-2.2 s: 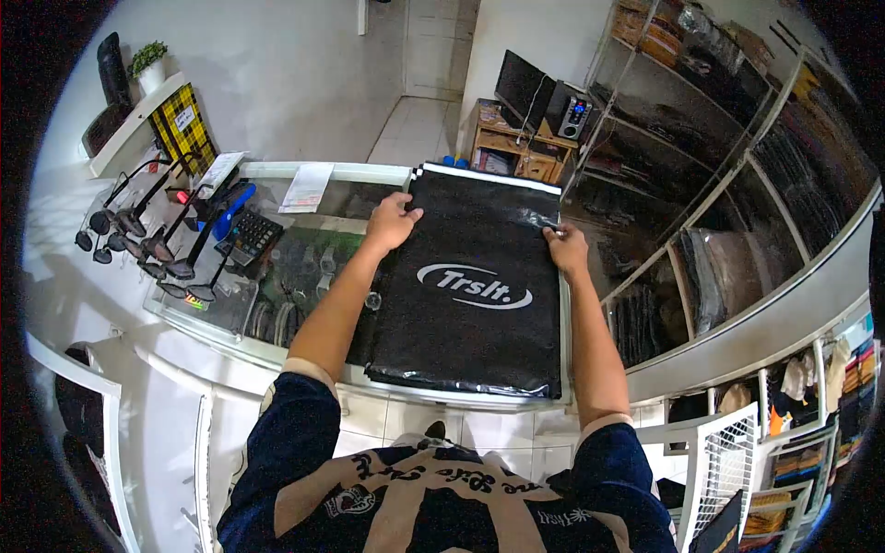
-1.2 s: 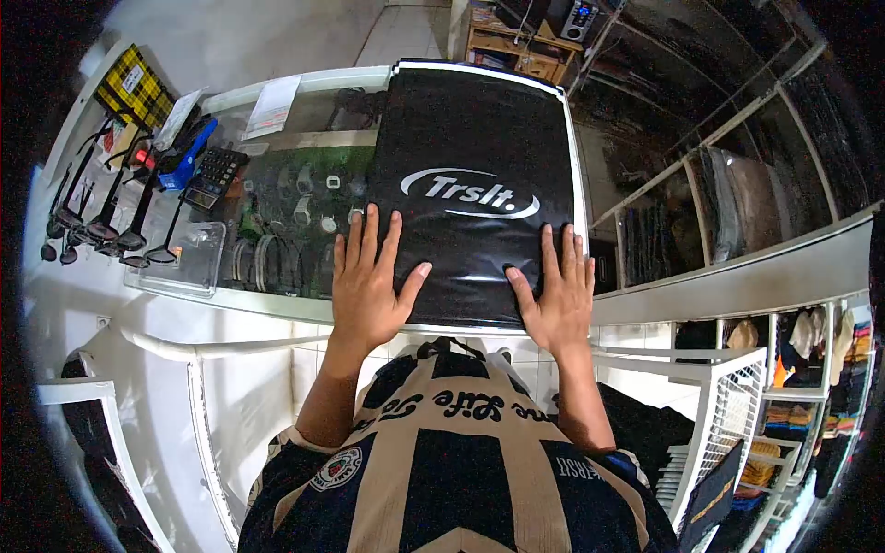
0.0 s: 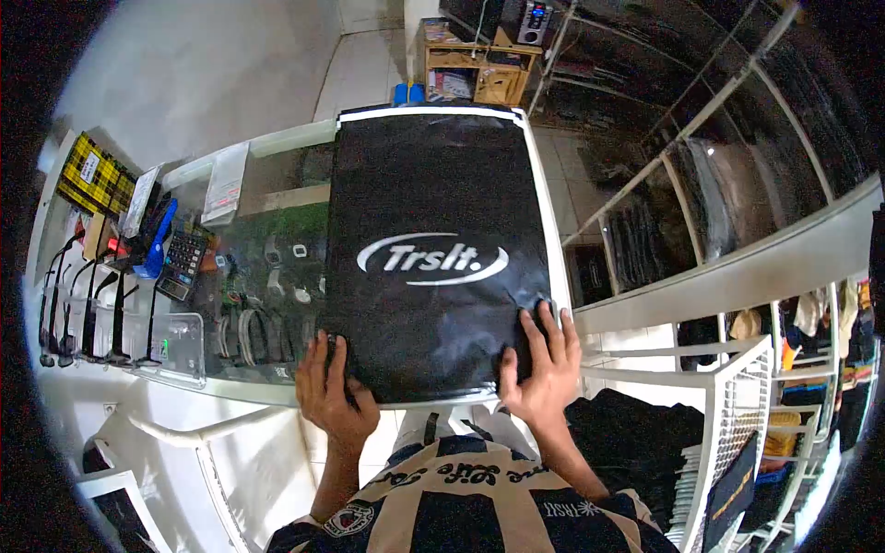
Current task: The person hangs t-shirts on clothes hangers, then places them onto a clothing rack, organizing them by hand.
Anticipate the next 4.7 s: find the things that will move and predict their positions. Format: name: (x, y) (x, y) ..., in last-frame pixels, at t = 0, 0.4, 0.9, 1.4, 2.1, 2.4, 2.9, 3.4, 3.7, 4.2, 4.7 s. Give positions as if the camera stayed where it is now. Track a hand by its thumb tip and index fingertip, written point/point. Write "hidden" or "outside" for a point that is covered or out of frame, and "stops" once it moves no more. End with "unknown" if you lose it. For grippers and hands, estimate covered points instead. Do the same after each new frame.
black t-shirt with gold lettering: (733, 491) (733, 491) (733, 491) (733, 491) (728, 493) (725, 487) (701, 521) (692, 529) (688, 522) (688, 525) (714, 500)
left hand: (352, 380)/(338, 339) (494, 452)/(501, 426) (656, 551)/(667, 543) outside (706, 535)/(716, 531) (711, 499)/(717, 493) (716, 530)/(717, 523) (716, 518)/(719, 506) (721, 508)/(722, 499) (735, 522)/(738, 508) (762, 494)/(770, 462)
right hand: (511, 352)/(527, 315) (613, 431)/(634, 409) (685, 552)/(695, 550) outside outside (685, 543)/(688, 536) outside outside outside (718, 549)/(717, 543) (742, 534)/(736, 528)

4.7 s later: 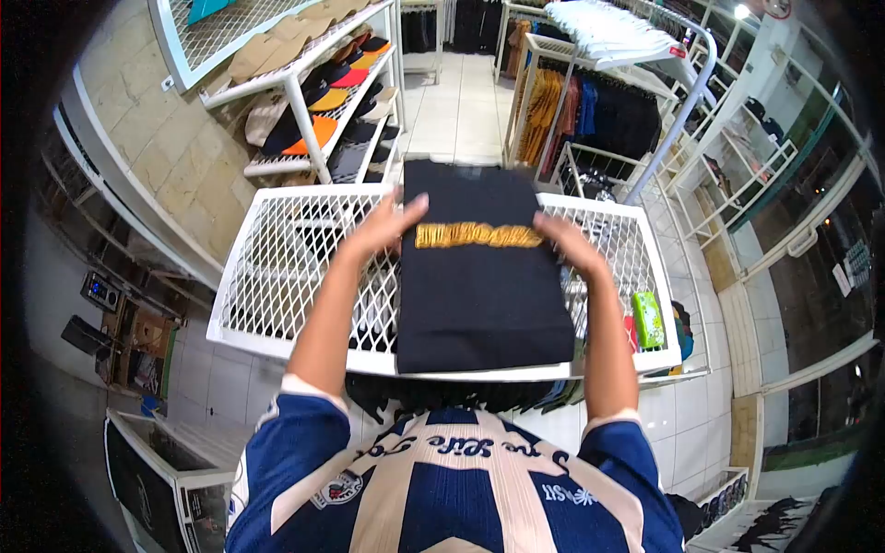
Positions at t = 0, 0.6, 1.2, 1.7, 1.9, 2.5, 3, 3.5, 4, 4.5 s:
black t-shirt with gold lettering: (480, 260) (486, 239) (474, 237) (460, 291) (459, 310) (464, 313) (450, 299) (450, 299) (459, 306) (463, 304)
left hand: (425, 203)/(390, 183) (426, 235)/(408, 184) (405, 254)/(394, 253) (407, 332)/(378, 293) (408, 364)/(379, 308) (412, 385)/(393, 343) (531, 245)/(517, 239) (518, 238)/(509, 236) (478, 216)/(484, 220) (458, 213)/(451, 213)
right hand: (535, 219)/(548, 214) (548, 248)/(570, 203) (556, 251)/(561, 260) (537, 319)/(559, 283) (542, 356)/(566, 316) (517, 401)/(534, 392) (503, 379)/(527, 382) (491, 386)/(503, 364) (518, 270)/(531, 262) (531, 241)/(537, 245)

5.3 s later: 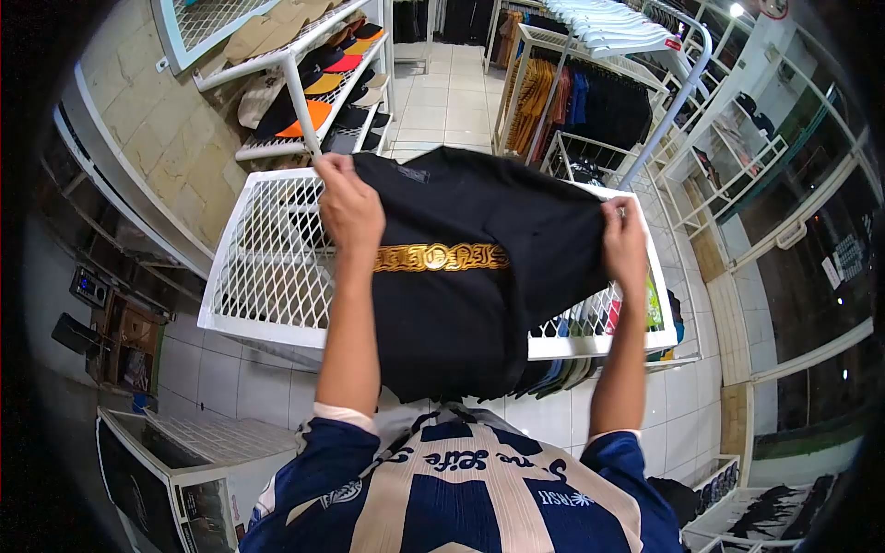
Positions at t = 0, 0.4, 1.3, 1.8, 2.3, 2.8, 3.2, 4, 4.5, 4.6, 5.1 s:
black t-shirt with gold lettering: (454, 274) (459, 262) (436, 274) (446, 263) (482, 267) (464, 264) (436, 270) (421, 310) (421, 313) (420, 314) (418, 298)
left hand: (347, 158)/(341, 159) (376, 148)/(357, 142) (365, 358)/(356, 361) (384, 360)/(372, 354) (419, 190)/(398, 172) (354, 130)/(347, 132) (297, 240)/(284, 254) (307, 381)/(334, 359) (285, 366)/(296, 357) (286, 361)/(301, 355) (277, 308)/(292, 289)
right hand: (609, 206)/(611, 207) (588, 156)/(600, 135) (373, 203)/(392, 197) (407, 154)/(417, 162) (511, 207)/(518, 205) (511, 209)/(522, 206) (532, 236)/(542, 231) (551, 379)/(539, 364) (563, 379)/(559, 374) (560, 375)/(555, 371) (579, 302)/(570, 293)

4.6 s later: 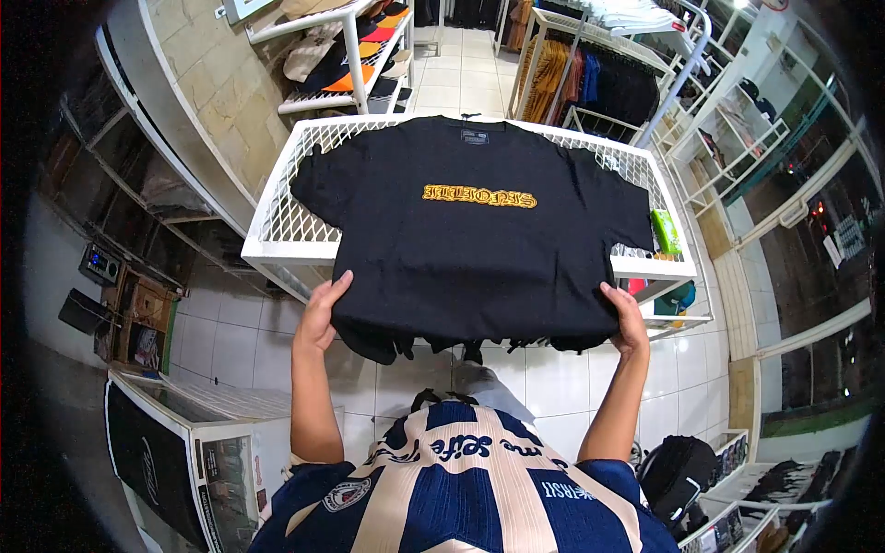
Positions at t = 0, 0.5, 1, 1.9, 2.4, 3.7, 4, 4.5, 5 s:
black t-shirt with gold lettering: (476, 235) (474, 220) (483, 162) (487, 195) (488, 207) (500, 192) stops
left hand: (347, 275)/(360, 273) (349, 215)/(361, 203) (364, 64)/(367, 62) (373, 206)/(358, 180) (335, 255)/(321, 224) (714, 339)/(710, 325) (751, 270)/(748, 260) (714, 193)/(707, 187) (697, 86)/(686, 73)
right hand: (605, 286)/(599, 286) (616, 220)/(606, 218) (638, 94)/(620, 91) (600, 221)/(621, 201) (645, 271)/(658, 250) (728, 346)/(730, 335) (744, 293)/(744, 283) (721, 198)/(717, 190) (708, 74)/(710, 64)

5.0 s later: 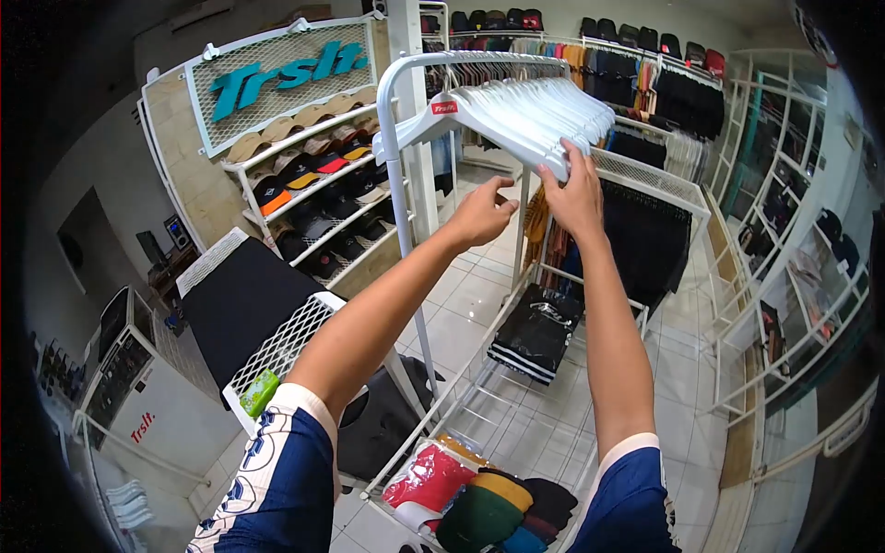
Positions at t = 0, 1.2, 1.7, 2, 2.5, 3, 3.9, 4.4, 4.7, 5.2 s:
black t-shirt with gold lettering: (246, 304) (246, 304) (246, 304) (246, 304) (246, 304) (246, 304) (225, 314) (216, 302) (216, 300) (241, 304)
white hanger with red label: (445, 112) (504, 401) (222, 457) (172, 461) (163, 398) (177, 346) (190, 361) (192, 340) (191, 352) (204, 339)
left hand: (516, 203)/(508, 184) (448, 422)/(447, 370) (216, 479)/(211, 464) (176, 475)/(173, 476) (160, 409)/(158, 409) (167, 346)/(171, 342) (184, 311)/(186, 309) (173, 306)/(175, 305) (173, 311)/(175, 310) (192, 309)/(197, 301)
right hand: (544, 169)/(564, 143) (600, 495)/(596, 484) (261, 501)/(254, 483) (187, 472)/(173, 450) (173, 405)/(168, 389) (184, 357)/(186, 342) (186, 374)/(185, 368) (190, 352)/(188, 344) (195, 352)/(192, 338) (205, 340)/(204, 330)

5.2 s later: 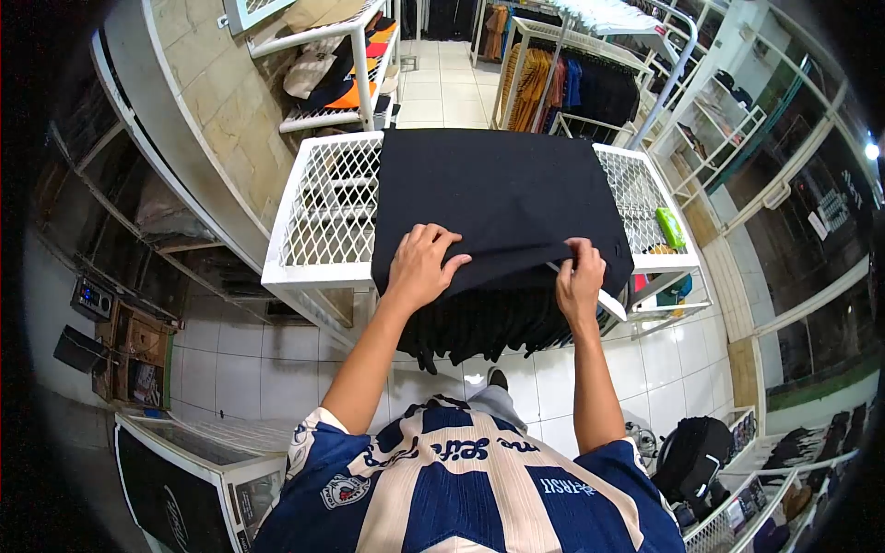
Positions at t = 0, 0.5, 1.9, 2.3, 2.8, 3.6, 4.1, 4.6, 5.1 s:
black t-shirt with gold lettering: (495, 207) (499, 212) (495, 213) (493, 216) (498, 213) (478, 232) (479, 210) stops
white hanger with red label: (553, 264) (649, 268) hidden hidden hidden hidden hidden hidden hidden
left hand: (466, 256)/(455, 241) (461, 245)/(448, 233) (464, 223)/(446, 212) (457, 217)/(444, 195) (414, 285)/(413, 261) (403, 297)/(394, 304) (421, 258)/(400, 243) (420, 257)/(400, 229) (414, 241)/(395, 229)
right hand: (564, 260)/(566, 244) (646, 281)/(649, 261) (534, 220)/(545, 224) (536, 216)/(557, 201) (552, 277)/(559, 255) (533, 282)/(541, 289) (504, 238)/(519, 239) (509, 221)/(527, 208) (522, 200)/(539, 197)

